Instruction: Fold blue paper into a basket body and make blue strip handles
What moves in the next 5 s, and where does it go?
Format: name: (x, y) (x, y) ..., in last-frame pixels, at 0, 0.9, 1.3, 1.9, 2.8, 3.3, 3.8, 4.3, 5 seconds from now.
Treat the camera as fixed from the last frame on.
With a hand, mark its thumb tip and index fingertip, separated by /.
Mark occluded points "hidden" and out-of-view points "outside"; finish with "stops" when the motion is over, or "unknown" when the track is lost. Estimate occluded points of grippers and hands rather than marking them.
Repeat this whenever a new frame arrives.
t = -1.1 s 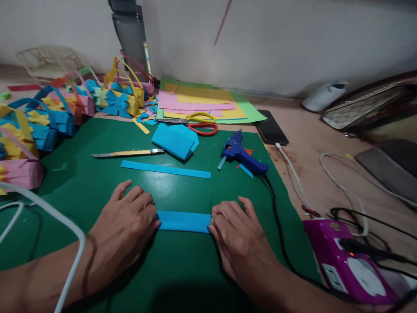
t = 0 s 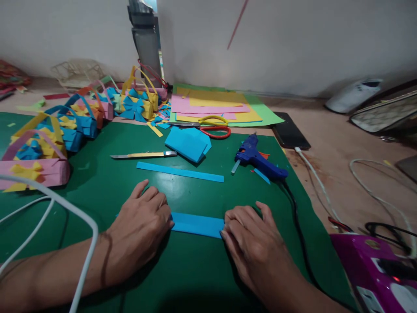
folded blue paper strip: (194, 225) (186, 222) (183, 223) (178, 222) (183, 225) (183, 225) (183, 227) (179, 227) (179, 225)
left hand: (171, 215)/(163, 224) (172, 214)/(164, 222) (172, 215)/(165, 221) (171, 215)/(164, 221) (166, 222)/(161, 229) (147, 219)/(140, 228) (143, 220)/(136, 230) stops
right hand: (229, 225)/(224, 234) (208, 238)/(184, 223) (214, 243)/(190, 226) (284, 248)/(249, 226) (195, 224)/(198, 233) (194, 222)/(198, 235) (198, 223)/(199, 234) (204, 226)/(204, 236) (204, 221)/(205, 234)

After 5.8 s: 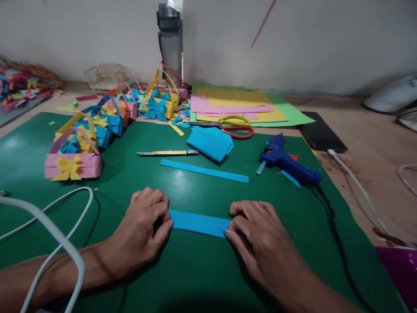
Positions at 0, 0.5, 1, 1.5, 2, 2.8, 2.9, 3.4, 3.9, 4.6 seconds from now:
folded blue paper strip: (205, 225) (207, 227) (209, 226) (209, 225) (209, 224) (208, 227) (209, 228) (216, 232) (217, 234) (213, 243)
left hand: (168, 215)/(165, 226) (168, 217)/(182, 209) (170, 221)/(200, 228) (172, 228)/(201, 229) (148, 217)/(170, 222) (183, 268)/(196, 238) (183, 269)/(196, 238) (182, 264)/(191, 241) (172, 243)/(180, 233) (205, 256)/(204, 249)
right hand: (230, 224)/(232, 238) (227, 226)/(230, 233) (234, 232)/(211, 233) (222, 239)/(201, 233) (225, 236)/(203, 232) (248, 248)/(227, 235) (267, 251)/(241, 237) (327, 277)/(291, 251) (289, 266)/(266, 239) (240, 255)/(236, 254)

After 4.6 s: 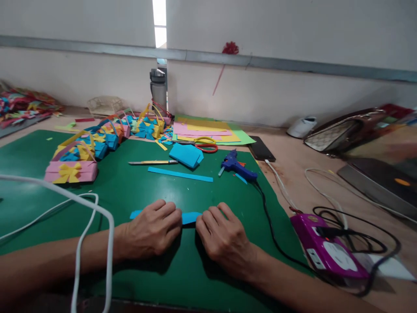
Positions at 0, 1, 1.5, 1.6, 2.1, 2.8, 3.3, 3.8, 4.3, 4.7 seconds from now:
folded blue paper strip: (184, 218) (190, 214) (191, 214) (191, 214) (190, 214) (188, 214) (177, 212) (181, 214) (176, 213) (190, 219)
left hand: (179, 226)/(179, 225) (172, 203)/(165, 214) (171, 206)/(165, 214) (172, 206)/(165, 214) (172, 203)/(165, 214) (171, 203)/(165, 212) (166, 203)/(169, 209) (166, 203)/(167, 211) (165, 211)/(166, 213) (179, 215)/(179, 223)
right hand: (201, 221)/(201, 226) (211, 209)/(212, 221) (216, 210)/(215, 222) (216, 210)/(215, 222) (215, 208)/(214, 219) (213, 208)/(212, 215) (198, 219)/(181, 207) (220, 225)/(204, 214) (241, 222)/(223, 212) (195, 220)/(190, 217)

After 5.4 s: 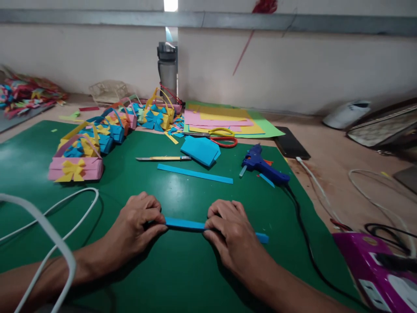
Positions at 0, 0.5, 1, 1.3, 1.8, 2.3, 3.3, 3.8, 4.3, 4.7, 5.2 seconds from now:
folded blue paper strip: (197, 226) (199, 226) (199, 226) (200, 226) (198, 228) (195, 226) (194, 214) (193, 217) (192, 221) (198, 221) (197, 222)
left hand: (164, 219)/(162, 227) (167, 215)/(161, 226) (167, 213)/(161, 223) (168, 213)/(162, 223) (172, 224)/(206, 226) (150, 230)/(175, 220) unknown
right hand: (206, 225)/(207, 234) (207, 220)/(208, 234) (209, 218)/(209, 230) (209, 219)/(209, 228) (222, 221)/(211, 214) (220, 220)/(211, 215) (202, 211)/(192, 203) unknown

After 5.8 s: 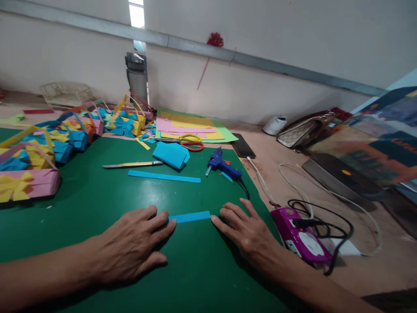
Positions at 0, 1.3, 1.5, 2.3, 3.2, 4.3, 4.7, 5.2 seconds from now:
folded blue paper strip: (171, 219) (158, 219) (161, 219) (170, 221) (160, 224) (159, 221) (146, 217) (144, 207)
left hand: (166, 258)/(177, 225) (114, 243)/(122, 233) (112, 232)/(108, 233) (162, 245)/(152, 222) (143, 231)/(156, 226) (151, 207)/(158, 195) (150, 213)/(154, 197) (142, 212)/(151, 198)
right hand: (229, 225)/(212, 220) (186, 215)/(195, 220) (187, 213)/(195, 221) (214, 222)/(213, 210) (192, 211)/(189, 220) (167, 222)/(164, 198) (159, 230)/(151, 207) (163, 205)/(155, 190)

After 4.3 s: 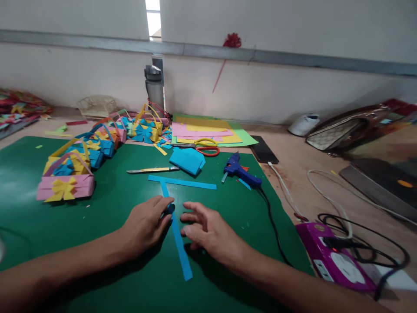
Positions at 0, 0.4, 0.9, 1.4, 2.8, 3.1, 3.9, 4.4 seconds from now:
folded blue paper strip: (176, 228) (164, 223) (163, 213) (162, 214) stops
blue hot glue gun: (238, 170) (238, 170) (238, 170) (238, 170) (221, 216) (211, 213) (214, 196) (216, 194)
left hand: (168, 214)/(175, 202) (168, 219)/(171, 204) (160, 217)/(168, 204) (159, 214)/(167, 208) stops
right hand: (184, 230)/(180, 205) (176, 238)/(169, 214) (180, 213)/(172, 198) (187, 213)/(177, 208) (213, 239)/(214, 234) (207, 238)/(203, 230) (212, 217)/(216, 217) (213, 214)/(218, 213)

